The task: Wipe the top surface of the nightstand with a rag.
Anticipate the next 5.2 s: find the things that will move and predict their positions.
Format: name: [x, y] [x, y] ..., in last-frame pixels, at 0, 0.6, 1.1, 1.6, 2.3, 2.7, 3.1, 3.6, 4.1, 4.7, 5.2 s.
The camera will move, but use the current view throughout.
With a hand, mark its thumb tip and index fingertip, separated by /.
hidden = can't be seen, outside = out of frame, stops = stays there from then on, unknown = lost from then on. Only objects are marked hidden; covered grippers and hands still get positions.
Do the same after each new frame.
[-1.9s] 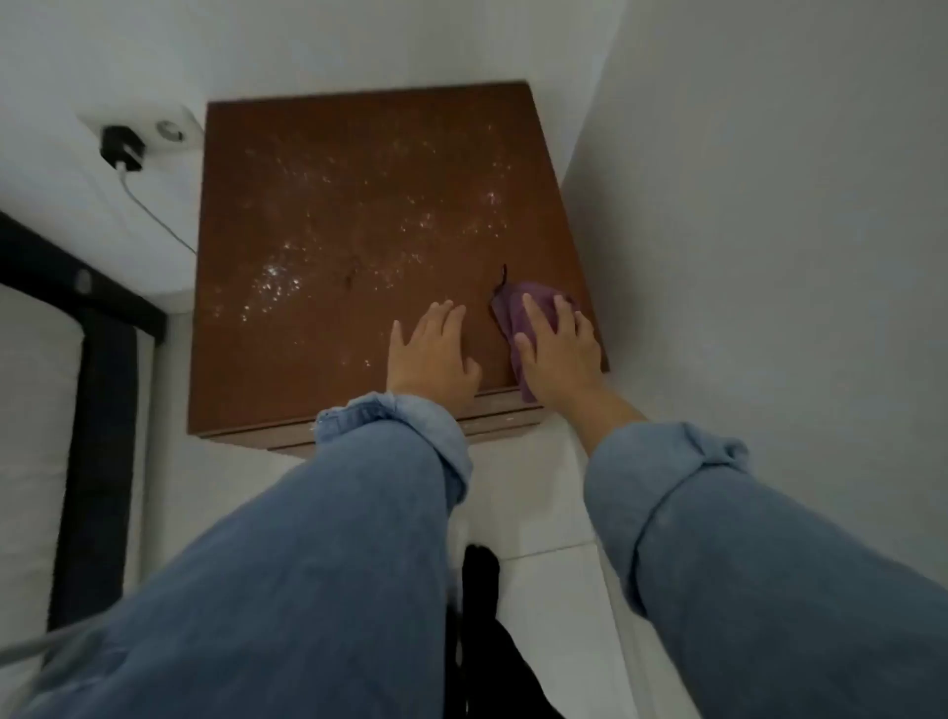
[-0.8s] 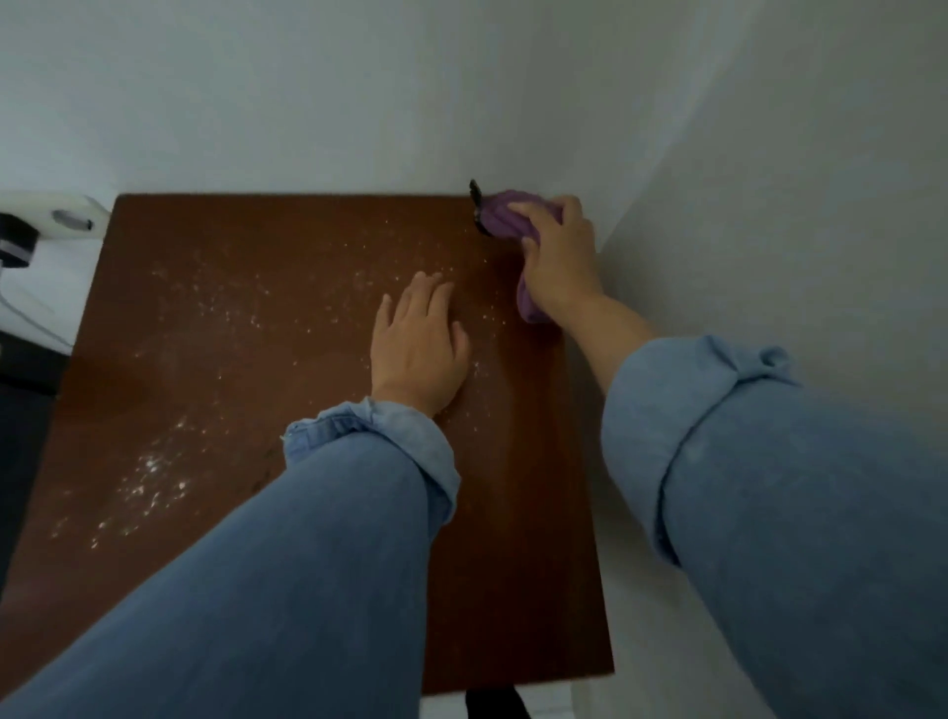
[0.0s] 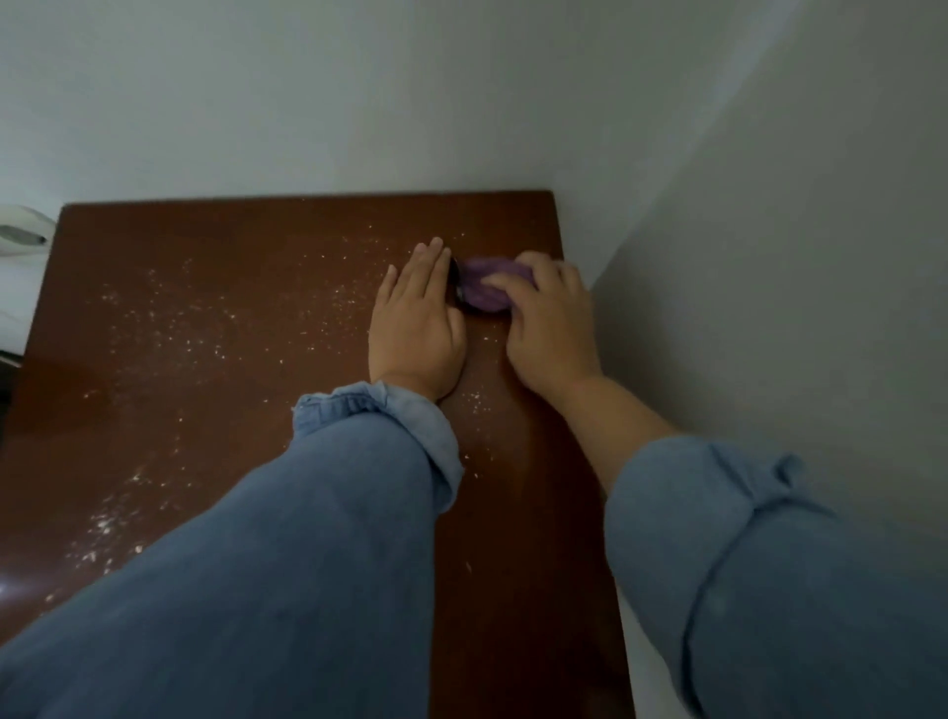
purple rag: [504, 286] [505, 383] [506, 390] [542, 662] outside [485, 462] [443, 226] [431, 267] [428, 469] [374, 208] [391, 387]
left hand: [448, 300]/[443, 246] [429, 353]/[426, 294] [426, 536]/[427, 455] [428, 519]/[427, 450] [428, 530]/[425, 459] [386, 477]/[377, 398] [350, 379]/[337, 313] [356, 375]/[339, 311] [351, 381]/[337, 311] [348, 379]/[336, 308] [326, 391]/[321, 320]
right hand: [514, 307]/[492, 281] [520, 405]/[494, 375] [520, 407]/[490, 383] [560, 685]/[524, 648] outside/[555, 693] [505, 460]/[472, 421] [459, 224]/[433, 195] [442, 285]/[412, 253] [441, 470]/[408, 446] [388, 216]/[364, 182] [396, 404]/[366, 363]

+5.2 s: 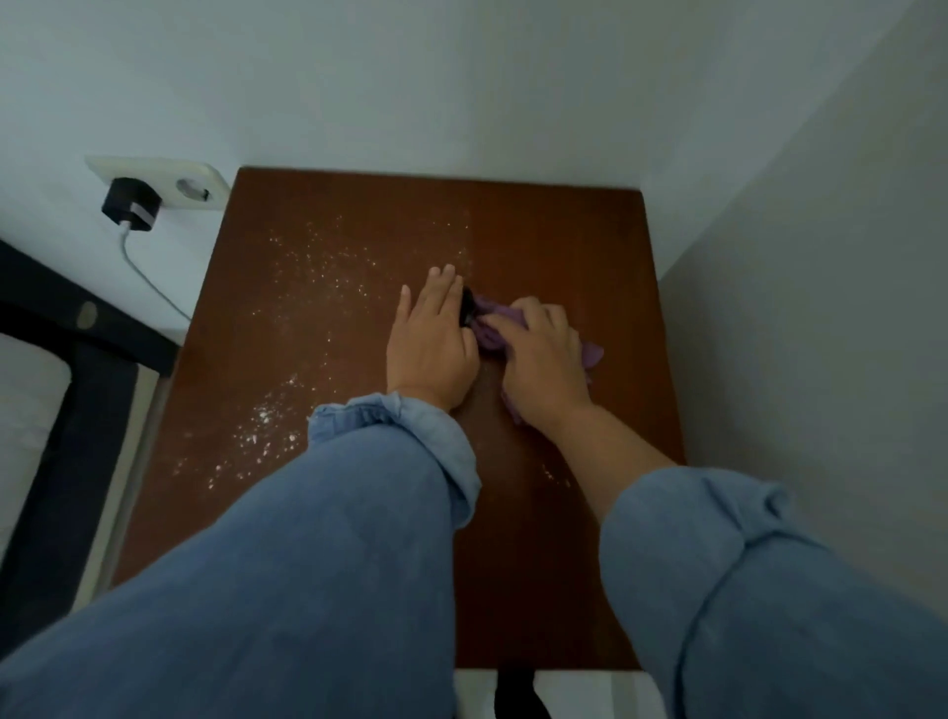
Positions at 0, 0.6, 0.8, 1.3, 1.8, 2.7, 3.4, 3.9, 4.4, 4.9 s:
purple rag: [507, 332] [473, 270] [457, 192] [440, 244] [433, 472] [397, 190] [359, 474] [350, 297] [340, 186] [304, 373]
left hand: [461, 323]/[455, 270] [374, 364]/[370, 309] [374, 359]/[369, 310] [375, 358]/[370, 309] [365, 368]/[364, 312] [304, 364]/[307, 310] [303, 366]/[305, 312] [235, 360]/[236, 305] [238, 359]/[241, 307] [237, 361]/[242, 311]
right hand: [510, 346]/[486, 310] [490, 264]/[465, 232] [470, 199]/[450, 165] [455, 261]/[428, 226] [452, 493]/[413, 463] [402, 216]/[385, 170] [379, 499]/[345, 456] [359, 277]/[319, 253] [350, 201]/[333, 166] [322, 386]/[291, 352]

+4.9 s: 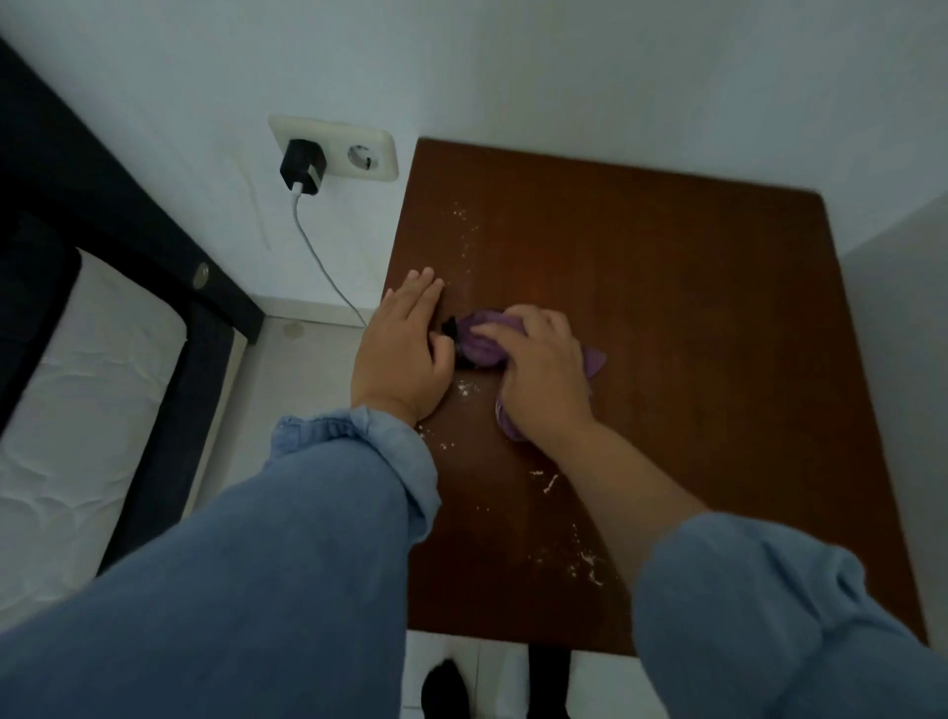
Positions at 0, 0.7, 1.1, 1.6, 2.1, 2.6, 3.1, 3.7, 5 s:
purple rag: [496, 347] [489, 272] [454, 160] [438, 228] [431, 401] [435, 231] [423, 177] [403, 363] [512, 412]
left hand: [439, 329]/[435, 280] [400, 366]/[388, 308] [407, 349]/[397, 298] [402, 353]/[398, 301] [368, 405]/[356, 341] [371, 466]/[352, 392] [365, 456]/[352, 389] [365, 484]/[355, 407] [445, 628]/[323, 550]
right hand: [516, 361]/[482, 325] [510, 260]/[454, 224] [469, 159]/[443, 126] [452, 246]/[416, 214] [455, 401]/[412, 368] [455, 220]/[420, 185] [438, 194]/[412, 155] [418, 380]/[381, 338] [539, 411]/[475, 374]

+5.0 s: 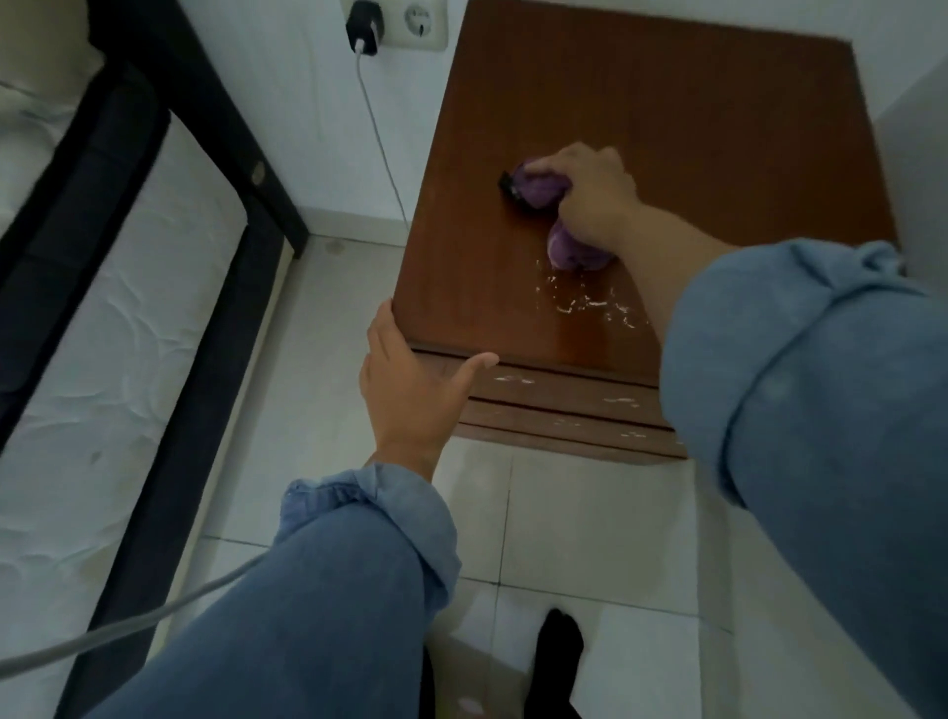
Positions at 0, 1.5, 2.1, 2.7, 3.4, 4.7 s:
purple rag: [554, 205] [691, 419] [746, 242] [884, 389] [845, 410] [712, 410]
left hand: [497, 350]/[392, 297] [617, 374]/[640, 266] [697, 386]/[719, 238] [752, 393]/[797, 294] [770, 392]/[807, 275] [439, 387]/[401, 343]
right hand: [579, 201]/[523, 168] [700, 422]/[657, 385] [760, 273]/[732, 222] [897, 390]/[866, 352] [863, 410]/[824, 379] [740, 400]/[738, 389]

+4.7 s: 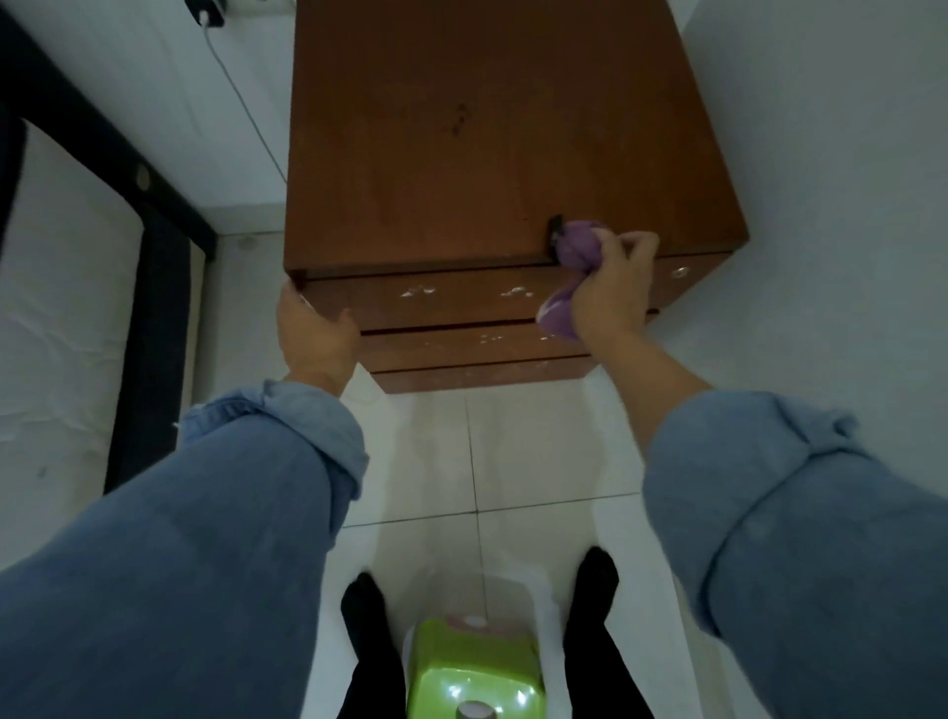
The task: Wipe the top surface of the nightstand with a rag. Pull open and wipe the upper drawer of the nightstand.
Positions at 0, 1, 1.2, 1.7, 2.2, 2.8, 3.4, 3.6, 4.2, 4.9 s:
purple rag: [575, 267] [674, 314] [679, 310] [680, 330] [721, 291] [539, 318] [341, 337] [319, 354] [509, 336] [526, 290]
wooden drawer with a lock: [501, 293] [505, 294] [506, 294] [507, 319] [507, 335] [507, 332] [500, 339] [502, 342] [506, 324] [502, 299]
left hand: [349, 309]/[307, 280] [394, 290]/[303, 275] [401, 279]/[299, 274] [395, 304]/[297, 300] [345, 303]/[301, 321] [303, 331]/[302, 328] [278, 328]/[311, 323] [265, 346]/[306, 336] [414, 365]/[393, 316] [454, 314]/[447, 252]
right hand: [592, 251]/[589, 244] [676, 308]/[727, 265] [683, 293]/[729, 256] [689, 310]/[737, 271] [748, 293]/[745, 260] [561, 336]/[560, 281] [370, 362]/[347, 305] [346, 380]/[311, 328] [541, 350]/[534, 298] [553, 315]/[545, 240]

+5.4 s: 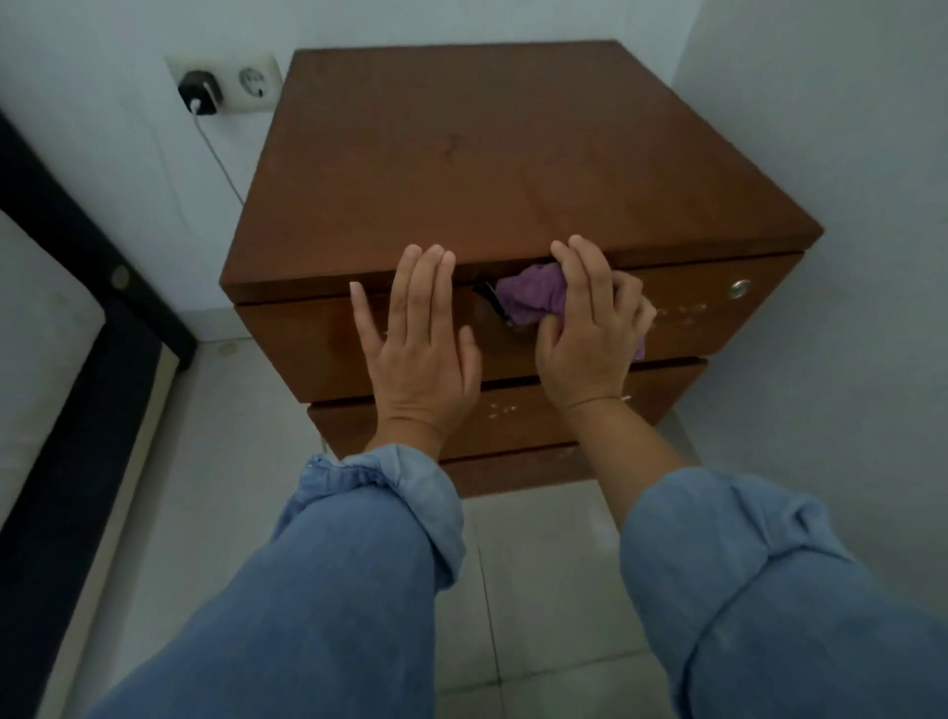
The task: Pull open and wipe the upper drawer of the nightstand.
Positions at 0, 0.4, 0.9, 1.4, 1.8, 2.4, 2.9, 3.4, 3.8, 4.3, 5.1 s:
purple rag: [541, 295] [537, 286] [539, 301] [390, 317] [324, 346] [397, 295] [432, 390] [505, 297] [512, 387] [559, 324] [674, 295]
left hand: [460, 326]/[438, 251] [463, 322]/[441, 249] [471, 371]/[444, 263] [339, 420]/[259, 360] [260, 400]/[281, 359] [314, 385]/[271, 351] [339, 408]/[266, 354] [455, 353]/[442, 258] [464, 358]/[440, 260] [509, 358]/[508, 254] [522, 332]/[535, 238]
right hand: [553, 311]/[559, 244] [545, 303]/[562, 241] [558, 321]/[565, 242] [422, 337]/[392, 284] [354, 373]/[299, 344] [423, 319]/[372, 270] [468, 422]/[414, 387] [515, 326]/[501, 284] [517, 412]/[503, 376] [557, 347]/[570, 305] [652, 286]/[714, 258]

